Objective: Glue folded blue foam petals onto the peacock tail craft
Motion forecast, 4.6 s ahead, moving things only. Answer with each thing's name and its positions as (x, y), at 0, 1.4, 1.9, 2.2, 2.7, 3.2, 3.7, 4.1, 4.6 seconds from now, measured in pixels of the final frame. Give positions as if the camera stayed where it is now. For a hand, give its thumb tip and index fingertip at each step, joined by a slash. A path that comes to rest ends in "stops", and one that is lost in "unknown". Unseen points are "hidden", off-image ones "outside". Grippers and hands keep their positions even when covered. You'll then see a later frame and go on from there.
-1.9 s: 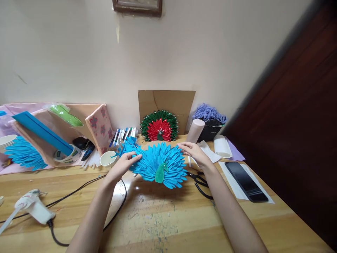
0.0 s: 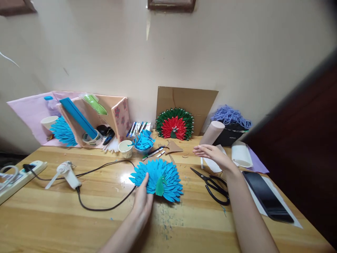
blue peacock craft: (158, 179) (167, 185) stops
white hot glue gun: (68, 174) (68, 174) (68, 174) (65, 178) (68, 184) (66, 185) (64, 185) (62, 186) (58, 188)
folded blue foam petal: hidden (129, 184) (59, 213) (48, 183) (52, 179) (54, 179) (55, 178) (55, 179) (51, 179)
right hand: (198, 146)/(194, 149) (133, 178)/(131, 181) (86, 191)/(89, 182) (66, 186)/(68, 182) (69, 194)/(70, 194) (68, 195)/(70, 196) (69, 195)/(71, 193) (70, 194)/(72, 193) (69, 195)/(70, 195)

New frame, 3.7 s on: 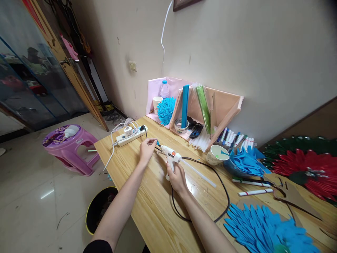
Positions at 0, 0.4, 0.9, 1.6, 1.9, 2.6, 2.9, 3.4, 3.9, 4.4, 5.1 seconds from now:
white hot glue gun: (171, 155) (171, 156) (171, 156) (171, 155) (171, 145) (164, 152) (158, 153) (160, 144) (158, 146) (157, 142) (157, 142)
folded blue foam petal: (158, 143) (158, 143) (155, 142) (155, 142) (150, 140) (163, 184) (166, 175) (136, 153) (146, 152) (246, 168) outside
left hand: (157, 140)/(157, 140) (157, 140)/(157, 139) (155, 139)/(154, 139) (154, 139)/(154, 138) (149, 137)/(148, 137) (160, 178)/(160, 175) (164, 170)/(164, 168) (132, 147)/(133, 144) (138, 144)/(139, 140) (242, 163)/(238, 160) outside
right hand: (168, 163)/(166, 161) (168, 163)/(166, 162) (168, 164)/(165, 163) (169, 163)/(166, 162) (167, 152)/(166, 150) (207, 187)/(203, 179) (163, 161)/(165, 154) (160, 147)/(161, 146) (157, 152)/(159, 150) (248, 181)/(242, 175) outside

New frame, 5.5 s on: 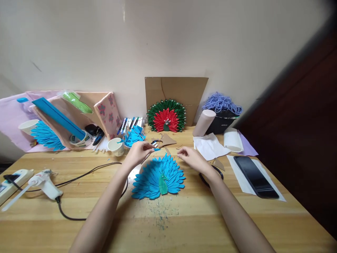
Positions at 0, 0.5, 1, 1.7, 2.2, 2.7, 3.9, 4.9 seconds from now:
folded blue foam petal: (156, 150) (155, 151) (156, 156) (153, 153) (149, 148) (150, 154) (155, 151) (155, 151)
left hand: (155, 150)/(155, 150) (153, 149)/(153, 151) (156, 152)/(154, 155) (154, 150)/(151, 152) (146, 144)/(147, 147) (150, 149)/(149, 153) (153, 149)/(154, 149) (153, 150)/(155, 149)
right hand: (177, 155)/(178, 155) (172, 166)/(176, 164) (173, 164)/(174, 160) (166, 167)/(165, 160) (168, 165)/(168, 156) (168, 165)/(168, 156) (169, 159)/(171, 152) (169, 159)/(171, 151)

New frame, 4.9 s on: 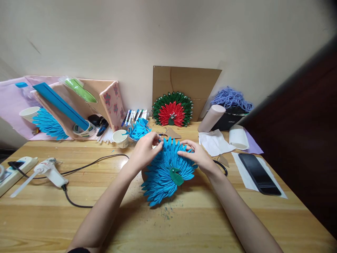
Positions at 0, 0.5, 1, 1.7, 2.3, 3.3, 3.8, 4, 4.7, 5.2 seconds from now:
blue peacock craft: (168, 171) (168, 170) (168, 171) (168, 167) (168, 168) (168, 167) (168, 167) (168, 164) stops
left hand: (162, 142)/(163, 142) (161, 142)/(163, 143) (162, 142)/(163, 142) (166, 144)/(164, 136) (164, 139)/(162, 142) (165, 137)/(161, 143) (166, 137)/(163, 141) (167, 139)/(165, 144) (175, 147)/(174, 149) (175, 148)/(175, 149)
right hand: (178, 152)/(179, 145) (177, 152)/(178, 145) (178, 151)/(179, 145) (178, 151)/(180, 145) (178, 151)/(180, 145) (178, 151)/(180, 144) (179, 149)/(181, 144) (180, 148)/(182, 143) (179, 153)/(177, 151) (180, 152)/(177, 150)

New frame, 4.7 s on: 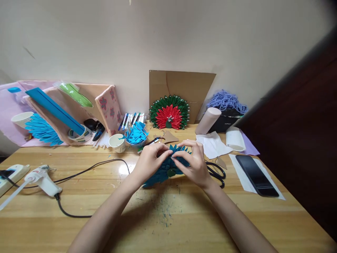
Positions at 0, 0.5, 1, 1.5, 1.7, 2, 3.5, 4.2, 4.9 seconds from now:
blue peacock craft: (166, 167) (167, 168) (168, 173) (167, 168) (164, 166) (164, 168) (172, 151) (170, 163) (173, 165)
left hand: (172, 152)/(172, 154) (172, 153)/(172, 154) (174, 152)/(172, 154) (169, 154)/(168, 152) (165, 150)/(164, 149) (164, 146)/(162, 147) (158, 142)/(155, 147) (158, 147)/(155, 152) (164, 148)/(161, 152)
right hand: (176, 158)/(174, 156) (177, 157)/(174, 155) (176, 154)/(180, 142) (184, 151)/(182, 143) (181, 156)/(178, 149) (178, 154)/(177, 151) (189, 142)/(187, 141) (189, 141)/(186, 143) (189, 141)/(189, 143)

